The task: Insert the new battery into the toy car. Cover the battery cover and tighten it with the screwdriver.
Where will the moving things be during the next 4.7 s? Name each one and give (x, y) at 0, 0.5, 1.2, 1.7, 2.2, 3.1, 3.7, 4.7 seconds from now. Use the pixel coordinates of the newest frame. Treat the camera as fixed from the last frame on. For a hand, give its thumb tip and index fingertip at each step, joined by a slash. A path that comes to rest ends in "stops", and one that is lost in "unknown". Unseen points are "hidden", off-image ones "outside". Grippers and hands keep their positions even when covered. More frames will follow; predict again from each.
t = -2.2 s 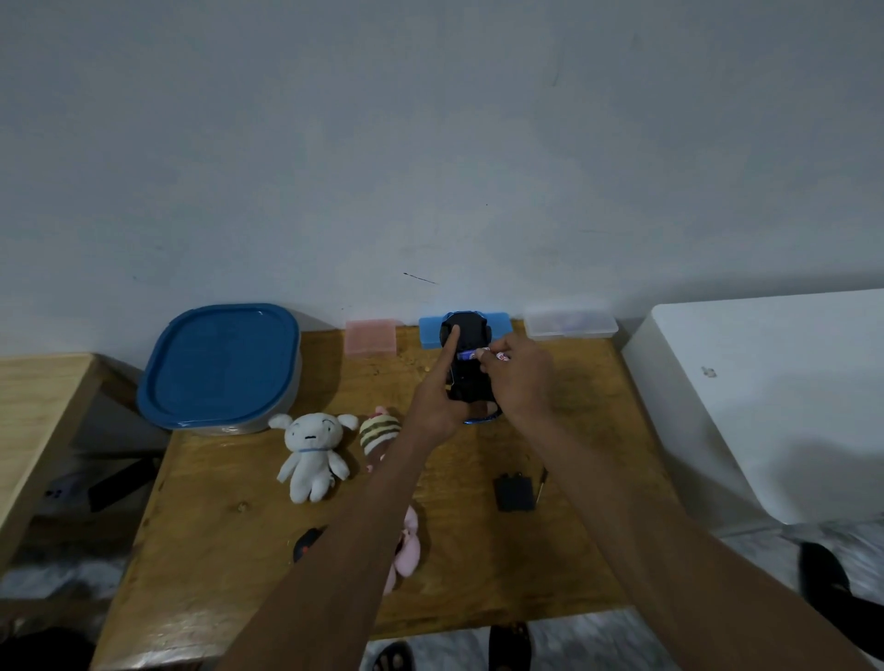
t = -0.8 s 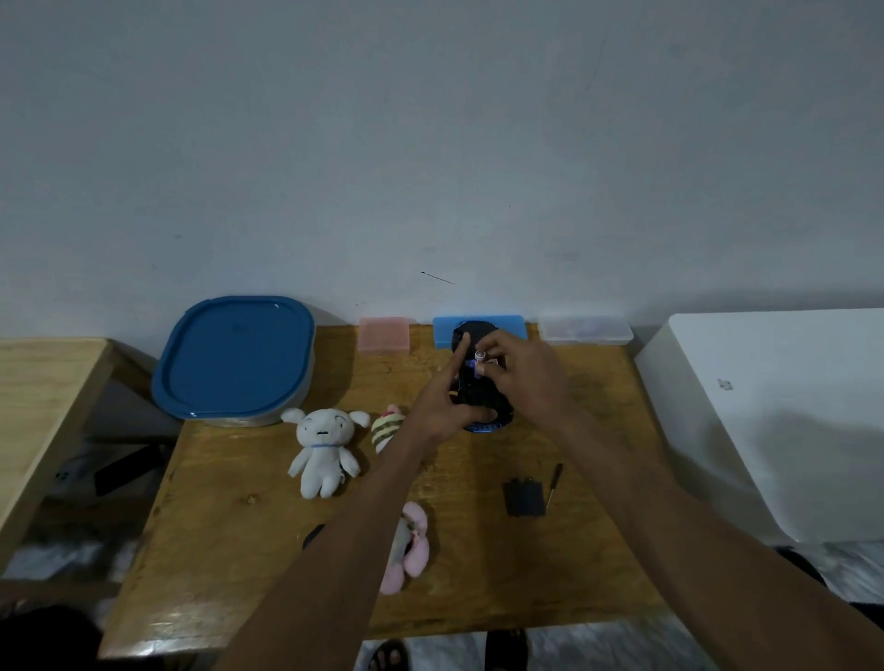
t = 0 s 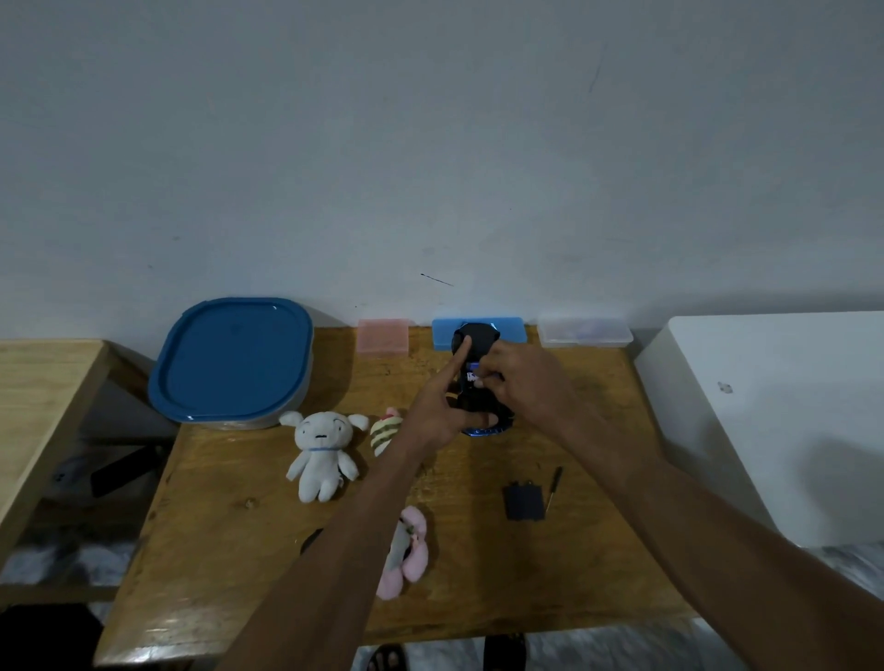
blue toy car with black underside: (479, 382) (492, 387) (484, 376) (487, 383) (490, 384) (478, 380) (485, 381) (492, 397)
blue and white battery: (484, 370) (490, 371) (487, 362) (485, 370) (488, 371) (476, 366) (484, 368) (491, 386)
blue and white battery: (481, 378) (496, 379) (488, 371) (487, 379) (488, 380) (478, 376) (485, 378) (492, 396)
blue and white battery: hidden hidden hidden hidden (506, 389) (487, 384) (489, 389) (493, 407)
left hand: (493, 423)/(468, 342) (507, 427)/(478, 347) (493, 419)/(475, 341) (500, 424)/(472, 346) (501, 426)/(474, 345) (493, 419)/(462, 338) (502, 422)/(470, 339) (504, 441)/(477, 361)
right hand: (482, 373)/(483, 373) (509, 366)/(497, 337) (490, 379)/(494, 304) (503, 368)/(530, 288) (500, 369)/(550, 290) (514, 381)/(513, 377) (509, 387)/(513, 380) (517, 502)/(526, 485)

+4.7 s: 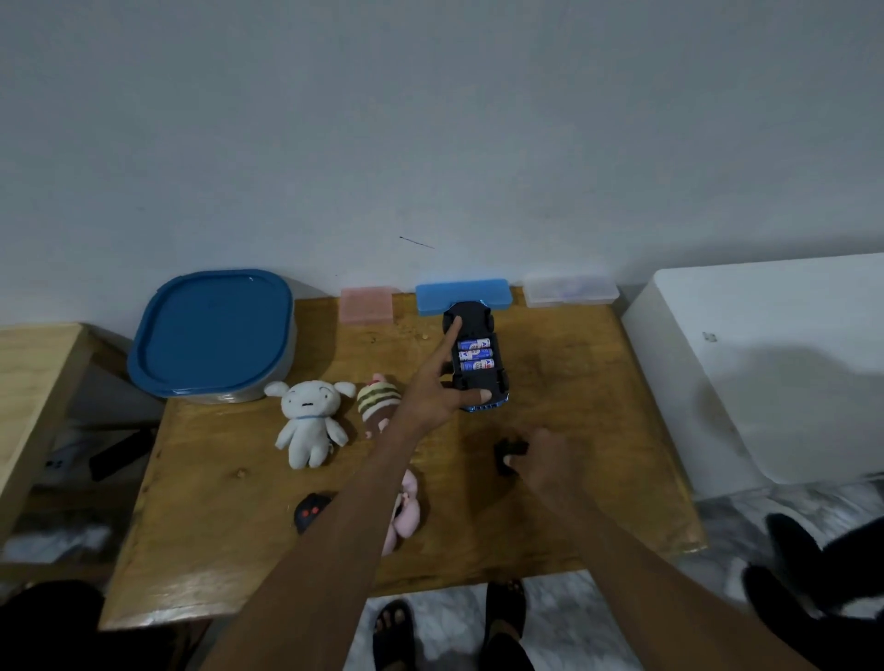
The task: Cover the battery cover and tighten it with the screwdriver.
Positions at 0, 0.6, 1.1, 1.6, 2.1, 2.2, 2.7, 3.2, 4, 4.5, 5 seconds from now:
blue toy car with black underside: (475, 356) (466, 351) (463, 355) (464, 356) (472, 360) (475, 360) (478, 356) (484, 358) (487, 385) (481, 380) (482, 364)
black battery cover: (510, 455) (524, 338) (460, 347) (460, 353) (470, 357) (473, 357) (475, 355) (483, 358) (489, 386) (483, 380) (483, 362)
small screwdriver: (539, 444) (539, 444) (539, 444) (539, 444) (539, 444) (539, 444) (539, 444) (539, 444) (542, 439) (554, 364) (514, 321)
left hand: (488, 398)/(459, 321) (477, 398)/(449, 317) (469, 403)/(449, 318) (472, 404)/(449, 319) (484, 405)/(457, 323) (485, 404)/(459, 322) (492, 398)/(462, 314) (496, 402)/(468, 320) (499, 427)/(473, 351) (491, 424)/(472, 356) (491, 407)/(469, 336)
right hand: (505, 458)/(514, 442) (550, 325)/(549, 320) (478, 329)/(475, 322) (475, 332)/(471, 324) (480, 334)/(482, 330) (483, 335)/(483, 330) (472, 337)/(493, 335) (479, 339)/(503, 344) (537, 426)/(549, 438) (546, 369)/(548, 363) (518, 316)/(527, 301)

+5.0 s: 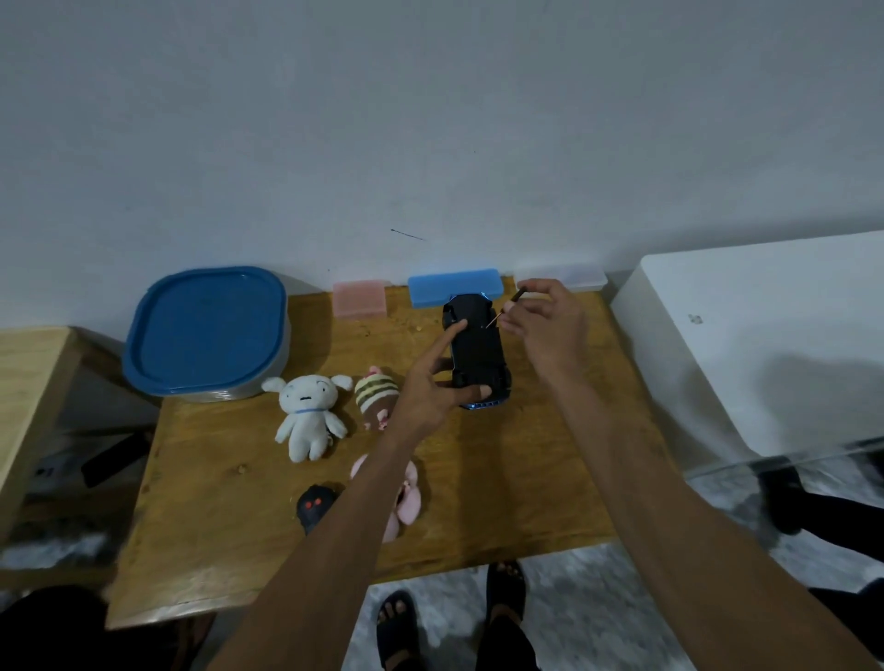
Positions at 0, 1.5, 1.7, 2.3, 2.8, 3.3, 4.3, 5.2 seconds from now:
right hand: (510, 303)/(519, 288) (508, 301)/(520, 286) (507, 301)/(519, 285) (502, 305)/(514, 291) (493, 308)/(504, 288) (489, 306)/(498, 290) (491, 303)/(506, 291) (500, 302)/(501, 273)

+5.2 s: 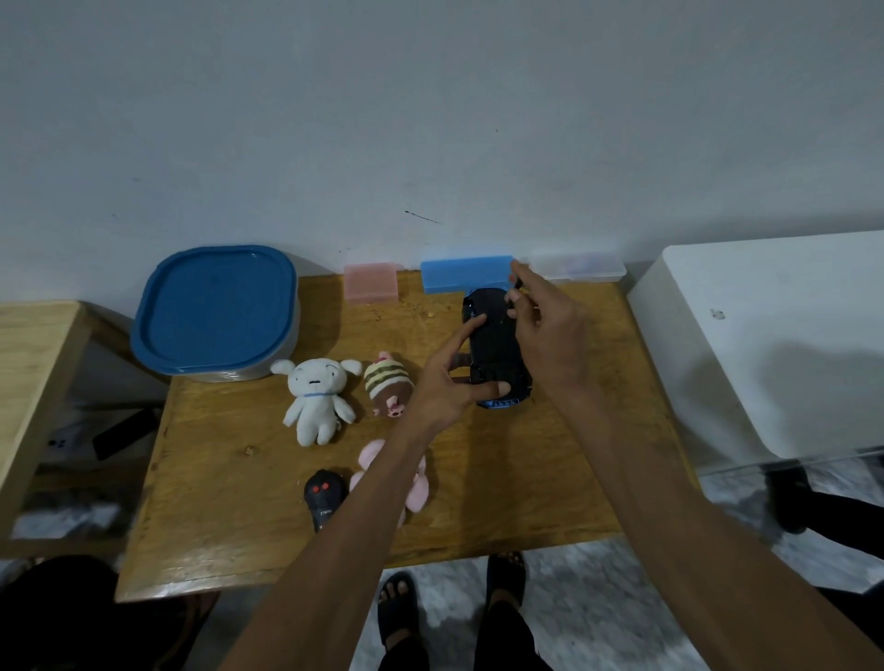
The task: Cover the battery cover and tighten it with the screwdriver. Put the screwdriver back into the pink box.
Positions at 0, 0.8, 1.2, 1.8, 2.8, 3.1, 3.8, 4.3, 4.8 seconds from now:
blue toy car with black underside: (496, 349) (503, 365) (504, 361) (493, 364) (506, 386) (497, 394) (500, 383) (507, 391) (495, 403)
black battery cover: (496, 346) (502, 361) (504, 357) (493, 359) (505, 381) (501, 389) hidden hidden hidden
small screwdriver: (514, 293) (520, 304) (524, 300) (564, 296) (576, 308) (575, 311) (570, 324) (571, 332) (503, 292)
left hand: (502, 390)/(483, 321) (510, 405)/(489, 337) (514, 400)/(491, 332) (507, 405)/(475, 325) (517, 414)/(489, 332) (493, 378)/(490, 342) (522, 392)/(507, 349) (527, 399)/(516, 357) (451, 334)/(429, 303)
right hand: (519, 290)/(521, 260) (510, 304)/(526, 295) (518, 302)/(526, 292) (566, 280)/(582, 275) (580, 293)/(593, 289) (577, 296)/(590, 293) (577, 311)/(584, 305) (573, 334)/(583, 340) (501, 290)/(493, 287)

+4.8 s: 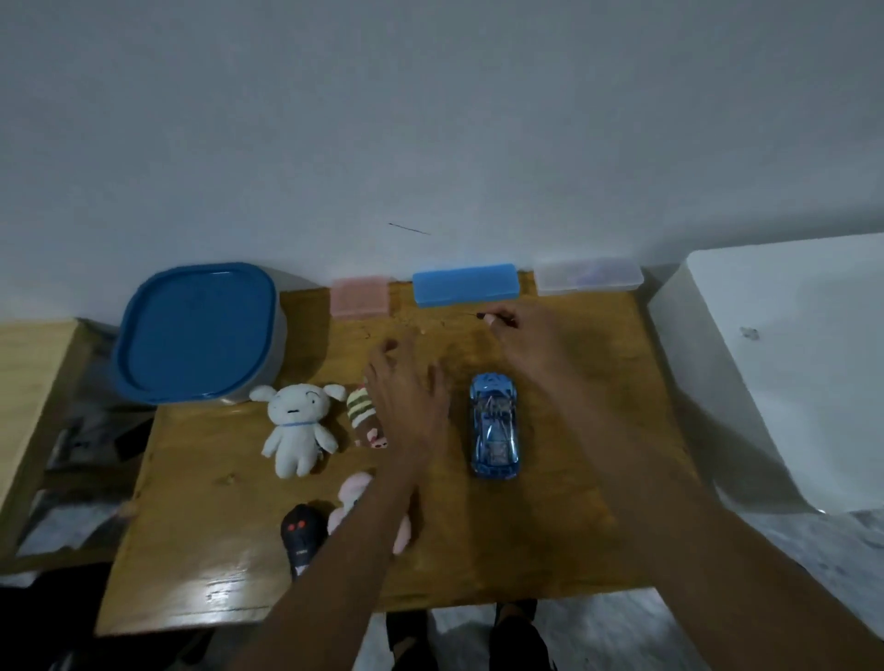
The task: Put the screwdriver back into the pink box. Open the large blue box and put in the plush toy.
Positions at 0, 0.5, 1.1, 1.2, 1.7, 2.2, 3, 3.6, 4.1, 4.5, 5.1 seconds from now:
small screwdriver: (492, 317) (384, 309) (379, 297) (378, 287) (367, 284) (362, 303) stops
large blue box lid: (195, 332) (195, 332) (195, 332) (195, 332) (195, 332) (195, 332) (195, 332) (195, 332) (205, 333) (195, 324) (146, 438)
left hand: (435, 363)/(411, 328) (351, 322)/(342, 289) (345, 314)/(340, 284) (342, 315)/(329, 272) (337, 314)/(314, 259) (338, 311)/(315, 257) (345, 310)/(338, 295) (262, 273)/(247, 246) (178, 352)/(133, 313) (170, 347)/(105, 306) (112, 484)/(27, 434)
right hand: (491, 314)/(483, 309) (380, 313)/(378, 289) (372, 298)/(371, 287) (372, 286)/(371, 277) (361, 284)/(363, 280) (364, 280)/(366, 264) (372, 305)/(381, 286) (308, 279)/(321, 261) (211, 354)/(261, 314) (194, 352)/(255, 291) (150, 483)/(219, 394)

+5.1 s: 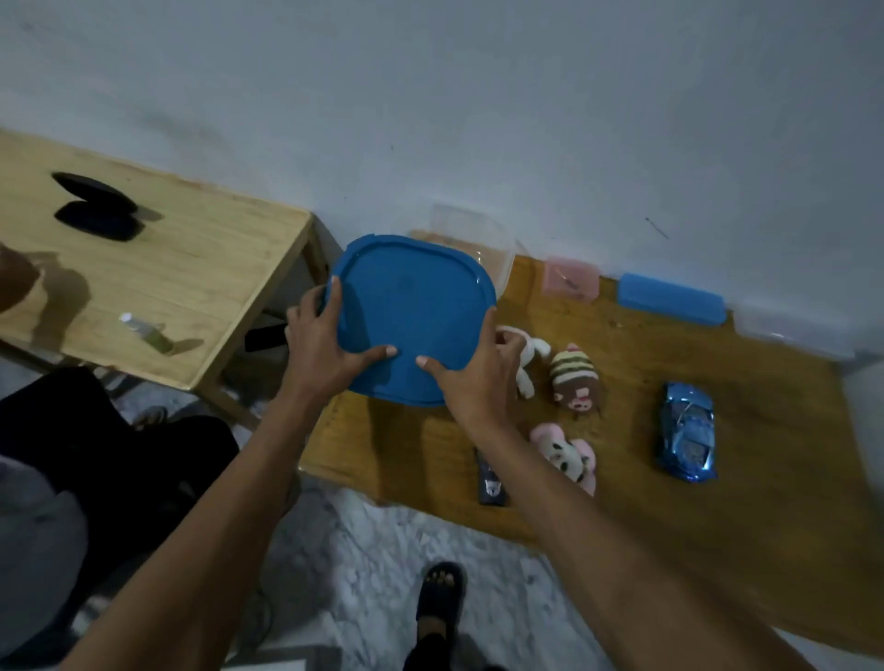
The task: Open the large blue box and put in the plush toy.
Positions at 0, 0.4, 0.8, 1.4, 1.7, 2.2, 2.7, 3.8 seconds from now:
large blue box lid: (410, 320) (396, 403) (399, 411) stops
white dog plush: (519, 358) (519, 358) (519, 358) (511, 363) (526, 349) (486, 222) (437, 235) (458, 264)
striped cake plush: (575, 379) (575, 379) (575, 379) (571, 375) (584, 360) (541, 225) (470, 239) (498, 275)
left hand: (395, 344)/(333, 279) (384, 427)/(325, 371) (410, 407)/(361, 353) (523, 379)/(514, 330) (537, 369)/(524, 317) (496, 238)/(475, 179) (438, 251)/(429, 211) (505, 352)/(487, 329)
right hand: (419, 356)/(492, 304) (404, 435)/(471, 386) (439, 399)/(487, 369) (562, 388)/(580, 347) (573, 369)/(592, 330) (523, 238)/(549, 196) (461, 250)/(483, 224) (561, 357)/(578, 337)

